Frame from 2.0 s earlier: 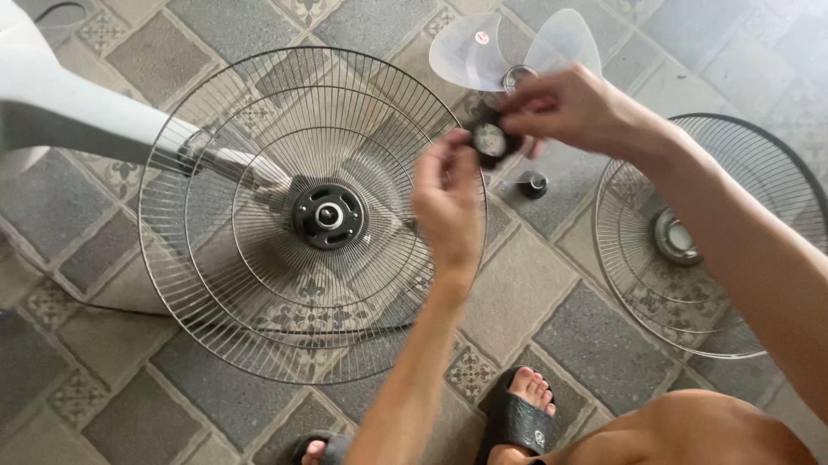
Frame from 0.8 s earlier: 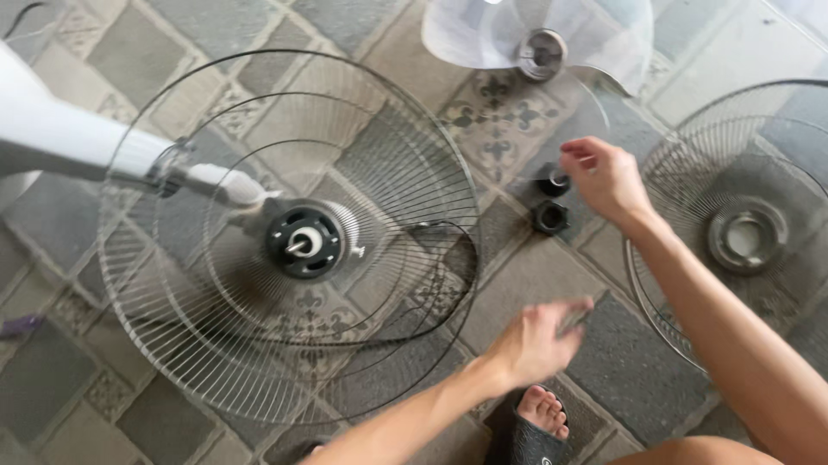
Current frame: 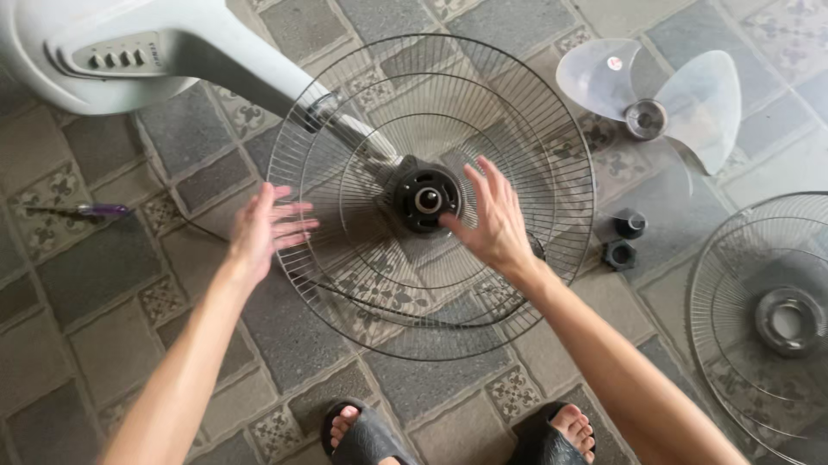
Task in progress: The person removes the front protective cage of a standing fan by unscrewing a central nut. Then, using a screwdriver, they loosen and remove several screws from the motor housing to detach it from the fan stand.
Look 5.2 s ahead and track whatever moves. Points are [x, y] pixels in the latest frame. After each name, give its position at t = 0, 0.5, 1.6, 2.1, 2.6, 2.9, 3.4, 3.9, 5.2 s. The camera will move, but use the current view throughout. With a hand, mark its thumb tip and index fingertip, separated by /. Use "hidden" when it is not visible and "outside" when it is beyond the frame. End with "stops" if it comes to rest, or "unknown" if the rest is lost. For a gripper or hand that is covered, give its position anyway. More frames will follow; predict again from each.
left hand: [265, 183]/[289, 189] [257, 183]/[293, 191] [439, 209]/[426, 184] [439, 210]/[426, 190] [439, 209]/[430, 185] [439, 206]/[432, 178] [441, 204]/[436, 182] [441, 202]/[437, 180] [254, 118]/[253, 115]

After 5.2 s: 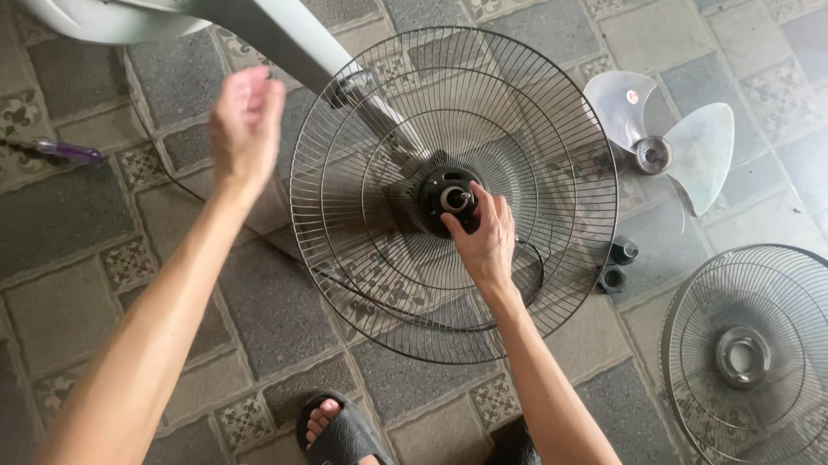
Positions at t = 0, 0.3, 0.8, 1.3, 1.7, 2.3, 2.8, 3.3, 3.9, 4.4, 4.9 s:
wire fan cage with black slotted hub: [453, 199] [457, 196] [459, 200] [463, 199] [458, 200] [458, 201] [460, 201] [462, 214] [450, 210] stops
left hand: [278, 87]/[273, 81] [292, 164]/[340, 185] [321, 170]/[395, 197] [322, 159]/[396, 191] [310, 109]/[384, 144] [309, 115]/[382, 142] [310, 119]/[383, 144] [395, 183]/[381, 151] [454, 222]/[447, 200] [460, 220]/[456, 199] [464, 219]/[461, 193]
right hand: [445, 220]/[472, 187] [445, 210]/[470, 187] [448, 210]/[469, 190] [451, 209]/[471, 189] [451, 210]/[471, 189] [451, 211]/[471, 190] [452, 213]/[474, 192] [536, 230]/[546, 206] [563, 274]/[507, 249] [568, 270]/[517, 241] [567, 239]/[512, 216]

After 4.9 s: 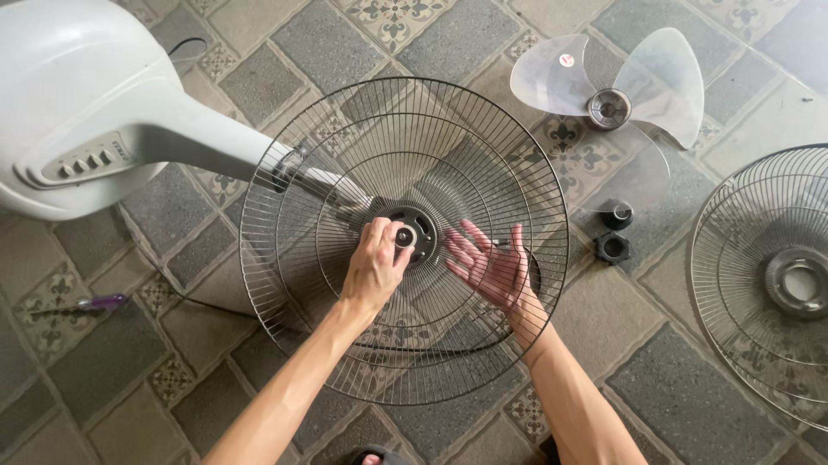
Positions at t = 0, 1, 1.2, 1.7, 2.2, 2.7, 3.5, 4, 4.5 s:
wire fan cage with black slotted hub: [406, 235] [403, 236] [403, 236] [391, 248] [406, 239] [398, 241] [399, 240] stops
left hand: [410, 246]/[397, 225] [406, 248]/[395, 227] [406, 248]/[394, 229] [230, 210]/[218, 193] [260, 271]/[329, 268] [261, 265]/[335, 266] [255, 257]/[331, 261] [238, 239]/[310, 235] [242, 180]/[313, 197]
right hand: [521, 223]/[463, 222] [537, 220]/[469, 216] [531, 223]/[472, 218] [555, 189]/[566, 171] [393, 254]/[403, 226] [389, 254]/[397, 228] [388, 253]/[397, 226] [388, 249]/[397, 222] [398, 251]/[407, 226]

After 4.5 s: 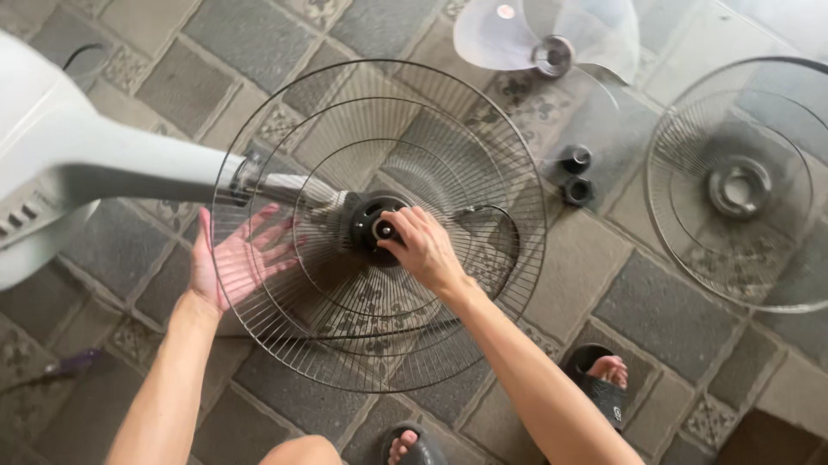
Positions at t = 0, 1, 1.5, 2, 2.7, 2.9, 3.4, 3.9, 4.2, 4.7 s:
left hand: [196, 203]/[278, 204] [241, 169]/[281, 203] [246, 150]/[307, 187] [267, 130]/[315, 152] [255, 124]/[313, 148] [254, 123]/[312, 149] [265, 147]/[313, 160] [277, 133]/[282, 99] [380, 261]/[391, 208] [385, 251]/[389, 224]
right hand: [380, 242]/[384, 214] [381, 256]/[391, 227] [385, 254]/[394, 225] [372, 252]/[385, 229] [374, 248]/[386, 226] [372, 248]/[384, 225] [378, 248]/[399, 229] [448, 287]/[480, 276] [535, 382]/[497, 334] [494, 343]/[454, 285]

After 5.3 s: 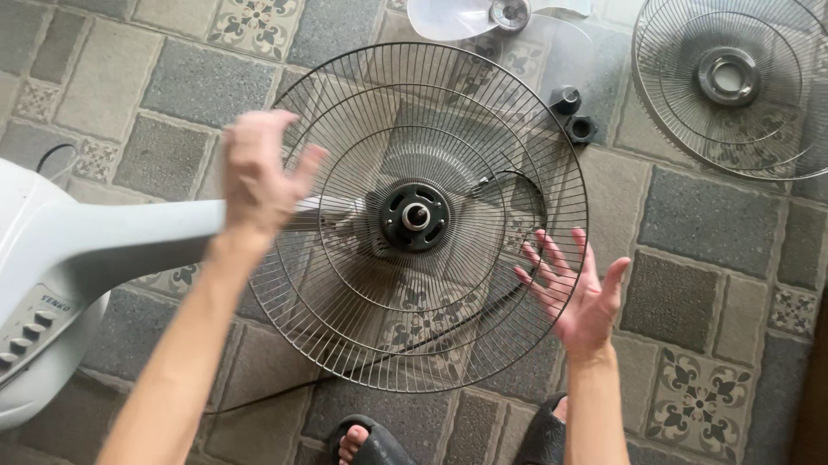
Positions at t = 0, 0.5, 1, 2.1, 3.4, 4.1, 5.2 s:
wire fan cage with black slotted hub: [415, 216] [419, 217] [419, 213] outside [321, 69] [301, 38] [301, 38]
left hand: [328, 150]/[292, 120] [241, 143]/[291, 152] [228, 125]/[285, 143] [163, 83]/[151, 65] [301, 146]/[276, 150] [291, 171]/[291, 149] outside
right hand: [630, 262]/[574, 228] [601, 243]/[556, 219] [617, 244]/[567, 217] [426, 143]/[442, 93] [434, 179]/[432, 117] [502, 141]/[505, 127] outside

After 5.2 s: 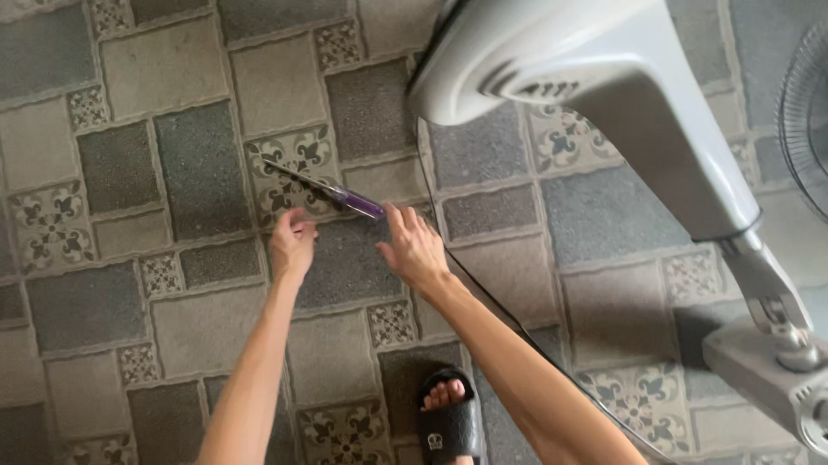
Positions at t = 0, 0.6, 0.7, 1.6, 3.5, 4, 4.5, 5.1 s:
purple-handled screwdriver: [334, 192] [419, 224] [447, 249] outside hidden outside outside outside
left hand: [309, 222]/[300, 210] [380, 213]/[378, 191] [432, 225]/[436, 207] outside [748, 438]/outside [724, 393]/[823, 413] [724, 398]/[819, 417] [728, 399]/[818, 418]
right hand: [379, 247]/[388, 201] [454, 240]/[459, 223] [496, 269]/[501, 244] outside unknown

